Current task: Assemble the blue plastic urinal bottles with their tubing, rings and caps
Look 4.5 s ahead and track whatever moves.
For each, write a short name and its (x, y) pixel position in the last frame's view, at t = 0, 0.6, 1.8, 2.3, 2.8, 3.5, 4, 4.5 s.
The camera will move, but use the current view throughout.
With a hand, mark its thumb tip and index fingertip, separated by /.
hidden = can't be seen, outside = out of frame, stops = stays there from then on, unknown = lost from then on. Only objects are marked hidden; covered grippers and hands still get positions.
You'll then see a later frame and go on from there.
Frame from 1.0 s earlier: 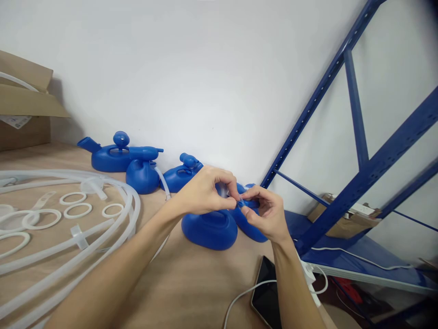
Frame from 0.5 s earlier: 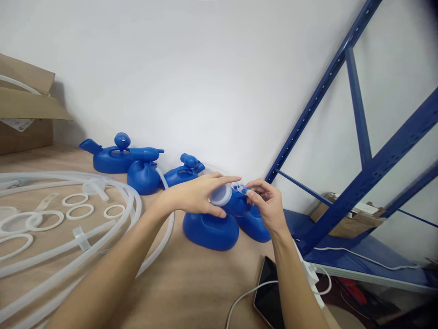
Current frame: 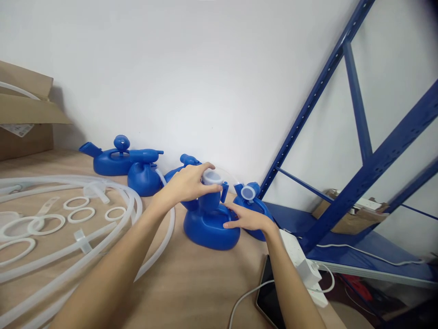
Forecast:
blue funnel-shaped urinal attachment: (211, 194) (206, 196) (221, 196) stops
translucent white tube with cap: (45, 181) (45, 181) (28, 181) (72, 164) (114, 168) (107, 174) (104, 167) (101, 164)
left hand: (222, 186)/(215, 172) (214, 176)/(199, 183) (116, 169)/(97, 173) (179, 169)/(177, 169) (195, 184)/(185, 191) (198, 195)/(195, 184) (199, 197)/(199, 189) (210, 193)/(208, 195)

